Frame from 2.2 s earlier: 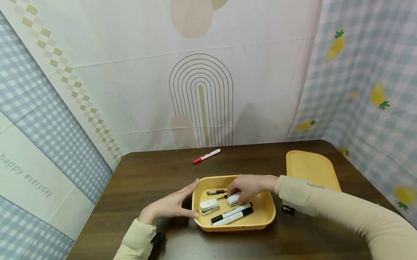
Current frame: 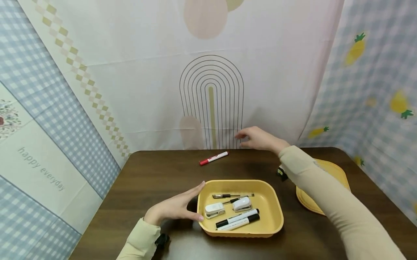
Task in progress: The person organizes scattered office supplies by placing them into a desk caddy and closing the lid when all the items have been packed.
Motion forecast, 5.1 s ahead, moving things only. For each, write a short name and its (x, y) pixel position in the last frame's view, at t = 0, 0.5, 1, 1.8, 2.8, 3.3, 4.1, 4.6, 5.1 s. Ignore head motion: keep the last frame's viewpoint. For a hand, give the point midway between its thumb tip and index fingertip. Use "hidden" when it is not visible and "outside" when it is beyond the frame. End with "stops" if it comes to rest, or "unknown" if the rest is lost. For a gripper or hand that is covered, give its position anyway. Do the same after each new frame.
white marker with red cap: (214, 158) (214, 158) (214, 158) (213, 158) (227, 161) (244, 159) (253, 137) (257, 126) (245, 133)
right hand: (238, 142) (229, 141) (225, 147) (223, 153) (240, 163) (255, 163) (264, 144) (267, 134) (258, 141)

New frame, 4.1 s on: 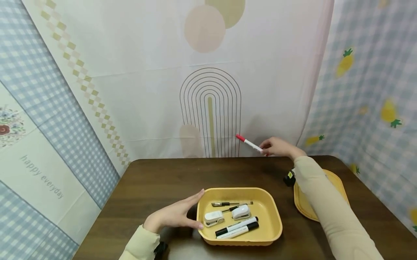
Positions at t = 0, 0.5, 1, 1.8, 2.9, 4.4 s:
white marker with red cap: (251, 144) (254, 134) (242, 140) (236, 175) (227, 211) (226, 215)
right hand: (261, 151) (264, 142) (255, 148) (249, 175) (239, 202) (237, 204)

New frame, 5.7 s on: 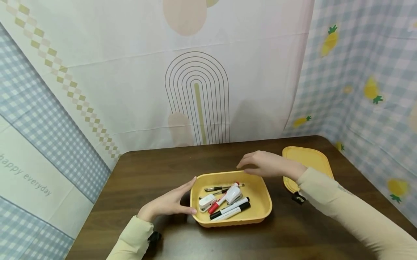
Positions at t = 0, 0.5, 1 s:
right hand: (242, 170) (255, 174) (256, 178)

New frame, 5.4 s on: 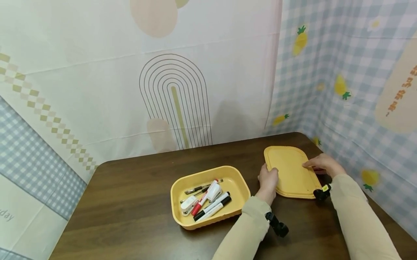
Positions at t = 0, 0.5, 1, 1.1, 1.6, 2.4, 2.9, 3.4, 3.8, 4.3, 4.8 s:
yellow plastic lid: (293, 170) (294, 170) (296, 154) (296, 151) (287, 144) (257, 157) (247, 179) (244, 183) (234, 171) (219, 154) (217, 157)
left hand: (272, 167) (275, 165) (279, 149) (278, 145) (269, 143) (218, 127) (227, 148) (225, 157) (216, 151) (198, 141) (195, 145)

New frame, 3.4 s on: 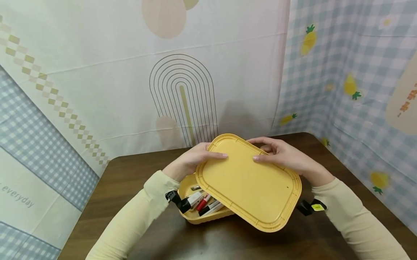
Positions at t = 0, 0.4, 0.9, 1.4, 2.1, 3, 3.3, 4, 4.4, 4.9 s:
yellow plastic lid: (248, 181) (239, 169) (225, 152) (222, 154) (219, 148) (220, 148) (218, 148) (220, 145) (221, 145) (218, 156)
left hand: (230, 155) (221, 149) (204, 139) (201, 143) (195, 144) (181, 151) (181, 152) (182, 150) (182, 148) (182, 158)
right hand: (252, 149) (253, 145) (257, 152) (255, 152) (250, 143) (253, 144) (251, 144) (250, 136) (259, 127) (255, 136)

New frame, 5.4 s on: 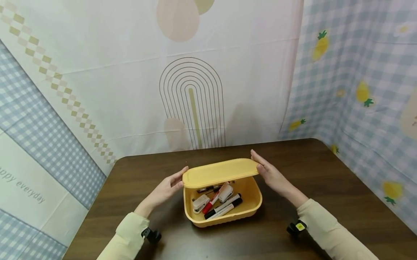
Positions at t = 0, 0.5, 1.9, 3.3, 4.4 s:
yellow plastic lid: (222, 173) (219, 178) (221, 194) (222, 196) (224, 185)
left hand: (189, 174) (188, 180) (189, 192) (191, 198) (193, 185)
right hand: (254, 157) (249, 165) (250, 179) (252, 183) (255, 177)

